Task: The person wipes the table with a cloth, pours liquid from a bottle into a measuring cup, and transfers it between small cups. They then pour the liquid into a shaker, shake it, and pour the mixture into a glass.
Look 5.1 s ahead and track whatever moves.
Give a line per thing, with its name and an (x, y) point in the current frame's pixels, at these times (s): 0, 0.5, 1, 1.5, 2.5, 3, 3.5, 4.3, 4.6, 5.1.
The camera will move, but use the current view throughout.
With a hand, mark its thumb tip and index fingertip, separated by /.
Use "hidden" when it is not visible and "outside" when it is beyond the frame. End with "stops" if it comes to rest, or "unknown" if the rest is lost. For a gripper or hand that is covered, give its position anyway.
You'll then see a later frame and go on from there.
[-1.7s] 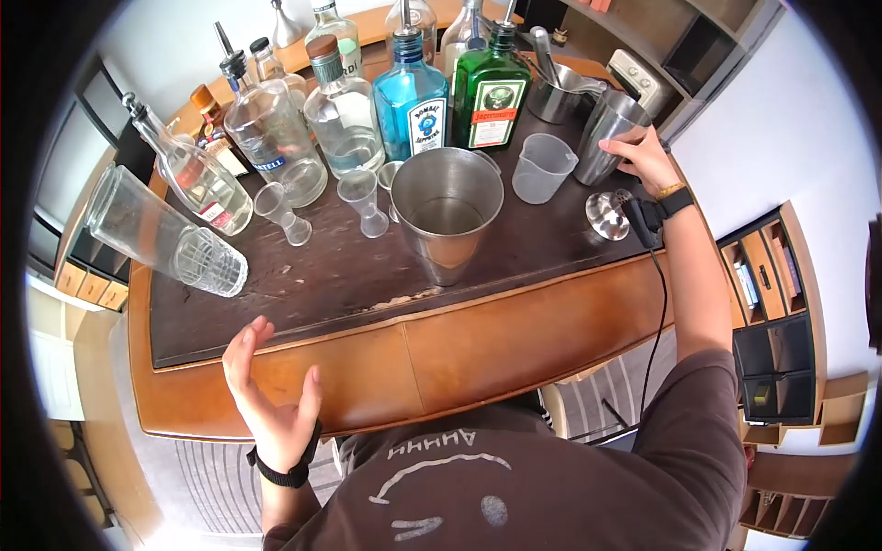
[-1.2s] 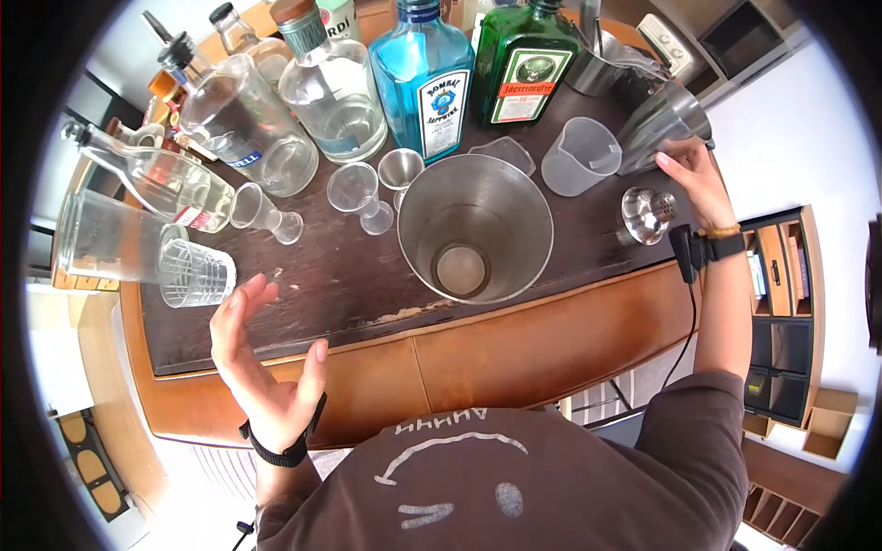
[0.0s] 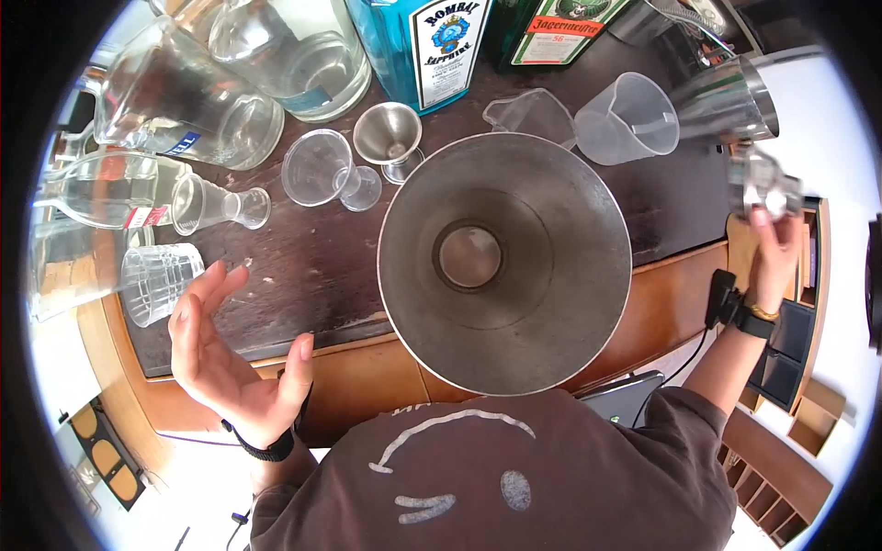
steel cocktail shaker body: (719, 105) (719, 105) (719, 105) (719, 105) (748, 196) (750, 362) (761, 341) (729, 213) (746, 208) (746, 208)
steel shaker strainer lid: (761, 186) (837, 119) (778, 87) (772, 87) (811, 192) (799, 380) (815, 384) hidden (671, 344) (557, 323)
left hand: (303, 333)/(177, 290) (300, 359)/(183, 327) (306, 388)/(182, 378) (302, 413)/(182, 412) (635, 464)/(710, 452) (734, 368)/(784, 282) (740, 378)/(792, 297) (738, 250)/(744, 156) (606, 397)/(626, 340) (433, 459)/(415, 432)
right hand: (759, 209)/(772, 185) (836, 144)/(839, 130) (767, 102)/(783, 92) (757, 100)/(775, 91) (823, 178)/(822, 166) (809, 372)/(828, 355) (845, 384)/(846, 362) unknown

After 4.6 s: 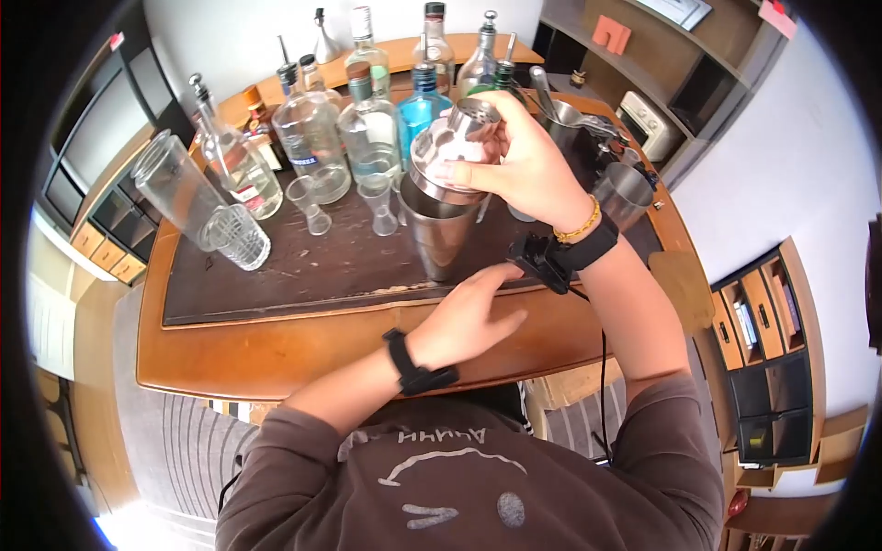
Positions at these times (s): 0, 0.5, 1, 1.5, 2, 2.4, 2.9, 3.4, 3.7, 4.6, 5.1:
large steel mixing tin: (440, 231) (440, 231) (440, 231) (440, 214) (561, 150) (577, 135) (591, 117) (607, 113) (599, 89) (582, 120) (573, 145)
steel shaker strainer lid: (458, 150) (440, 166) (438, 172) (649, 134) (689, 187) (687, 212) (686, 219) (687, 203) (652, 168) (642, 170) (643, 172)
left hand: (522, 314)/(521, 264) (394, 319)/(390, 272) (436, 241)/(392, 165) (466, 248)/(412, 168) (572, 193)/(565, 109) (593, 166)/(632, 110) (593, 140)/(662, 123) (612, 133)/(674, 133) (617, 124)/(605, 52) (612, 139)/(571, 91) (597, 156)/(556, 109)
right hand: (452, 171)/(463, 106) (425, 189)/(439, 127) (415, 201)/(438, 144) (640, 126)/(665, 117) (701, 175)/(696, 177) (703, 203)/(693, 204) (701, 211)/(694, 213) (699, 193)/(698, 195) (641, 165)/(663, 151) (623, 176)/(642, 154) (623, 180)/(643, 158)

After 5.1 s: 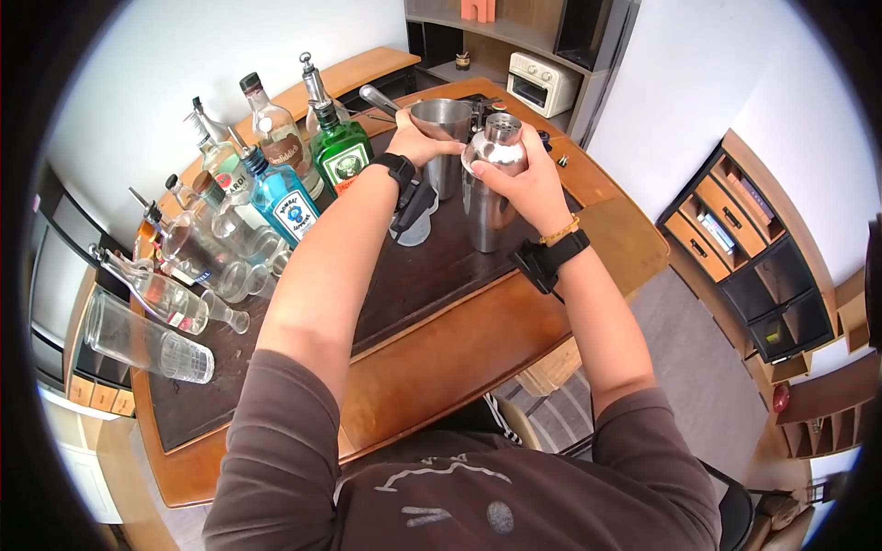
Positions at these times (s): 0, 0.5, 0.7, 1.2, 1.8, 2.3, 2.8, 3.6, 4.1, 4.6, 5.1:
steel cocktail shaker body: (487, 209) (487, 209) (486, 209) (374, 363) (328, 395) (294, 406) (205, 454) (130, 426) (130, 427) (124, 425) (115, 418)
steel shaker strainer lid: (498, 147) (494, 146) (494, 145) (347, 341) (293, 377) (256, 367) (175, 420) (151, 381) stops
left hand: (461, 146)/(408, 115) (430, 169)/(378, 123) (418, 223)/(374, 168) (382, 388)/(298, 303) (313, 412)/(254, 364) (311, 451)/(197, 367) (202, 443)/(159, 406) (164, 410)/(131, 371) (160, 410)/(129, 365) (157, 410)/(127, 362) (151, 406)/(126, 353)
right hand: (474, 169)/(496, 131) (467, 177)/(498, 121) (464, 204)/(519, 142) (365, 386)/(368, 299) (309, 440)/(308, 348) (277, 442)/(277, 349) (226, 423)/(212, 395) (253, 355)/(246, 397) stops

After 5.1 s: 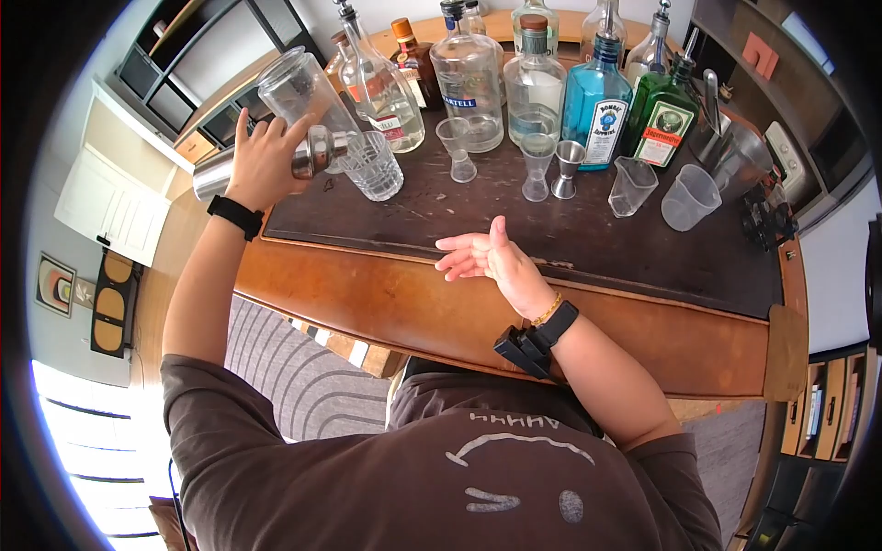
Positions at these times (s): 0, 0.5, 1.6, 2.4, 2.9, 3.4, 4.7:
steel cocktail shaker body: (237, 169) (238, 155) (257, 127) (259, 113) (259, 115) (252, 129) (777, 239)
steel shaker strainer lid: (320, 152) (326, 147) (341, 148) (342, 142) (343, 141) (338, 143) (821, 205)
left hand: (297, 184)/(310, 114) (299, 176)/(322, 108) (308, 166)/(350, 114) (305, 158)/(353, 107) (304, 155)/(353, 100) (306, 156)/(346, 105) (442, 277)/(366, 185)
right hand: (503, 213)/(440, 248) (503, 213)/(439, 248) (500, 216)/(438, 248) (501, 216)/(440, 248) (501, 216)/(440, 248) (497, 218)/(439, 251) (769, 223)/(805, 230)

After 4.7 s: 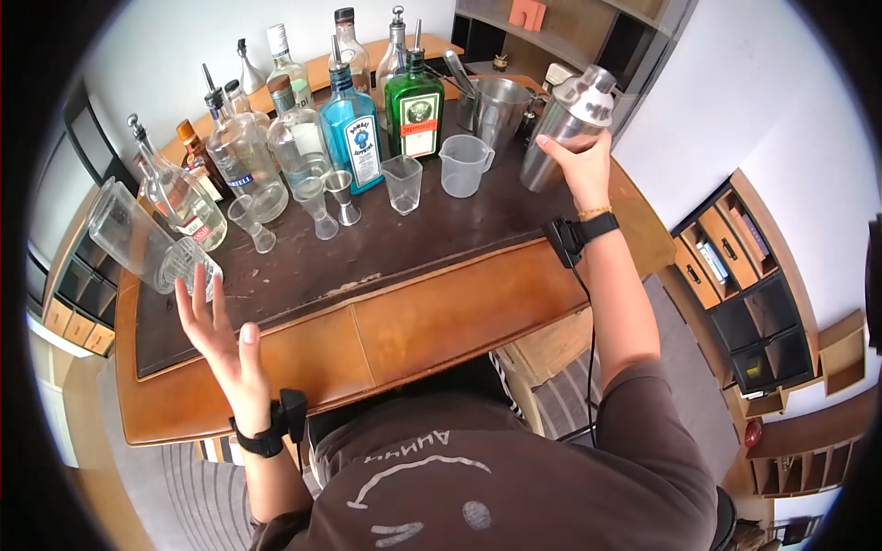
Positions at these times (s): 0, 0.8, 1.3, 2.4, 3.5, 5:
steel cocktail shaker body: (555, 149) (540, 149) (565, 36) (499, 98) (500, 98) (514, 96)
steel shaker strainer lid: (587, 96) (561, 102) outside (509, 61) (510, 76) (519, 72)
left hand: (251, 324)/(179, 279) (216, 328)/(170, 306) (205, 332)/(168, 310) (204, 336)/(176, 311) (205, 340)/(181, 313) (205, 287)/(160, 290)
right hand: (537, 141)/(583, 127) (522, 138)/(573, 127) (551, 25)/(595, 38) (485, 92)/(526, 87) (485, 94)/(529, 83) (526, 114)/(557, 111)

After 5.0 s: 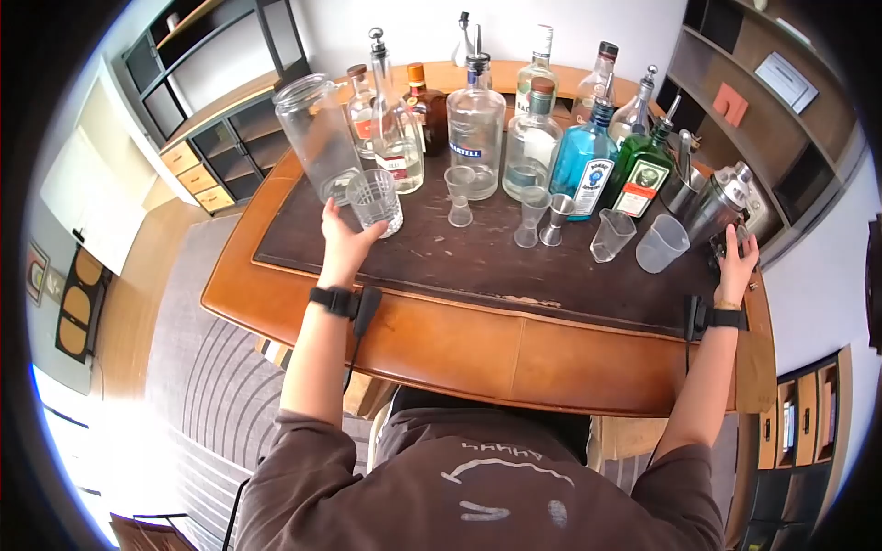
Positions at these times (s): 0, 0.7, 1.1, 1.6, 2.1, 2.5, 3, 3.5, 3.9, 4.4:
cut-glass tumbler: (375, 202) (385, 202) (381, 196) (381, 189) (373, 169) (247, 115) (237, 70) (254, 62) (258, 56) (278, 60)
left hand: (382, 224)/(329, 200) (387, 192)/(376, 178) (403, 210)/(366, 171) (406, 185)/(373, 148) (367, 160)/(342, 142) (260, 95)/(251, 100) (254, 85)/(230, 51) (261, 86)/(252, 42) (258, 85)/(270, 33) (272, 76)/(310, 37)
right hand: (727, 225)/(748, 233) (710, 254)/(724, 249) (712, 258)/(723, 250) stops

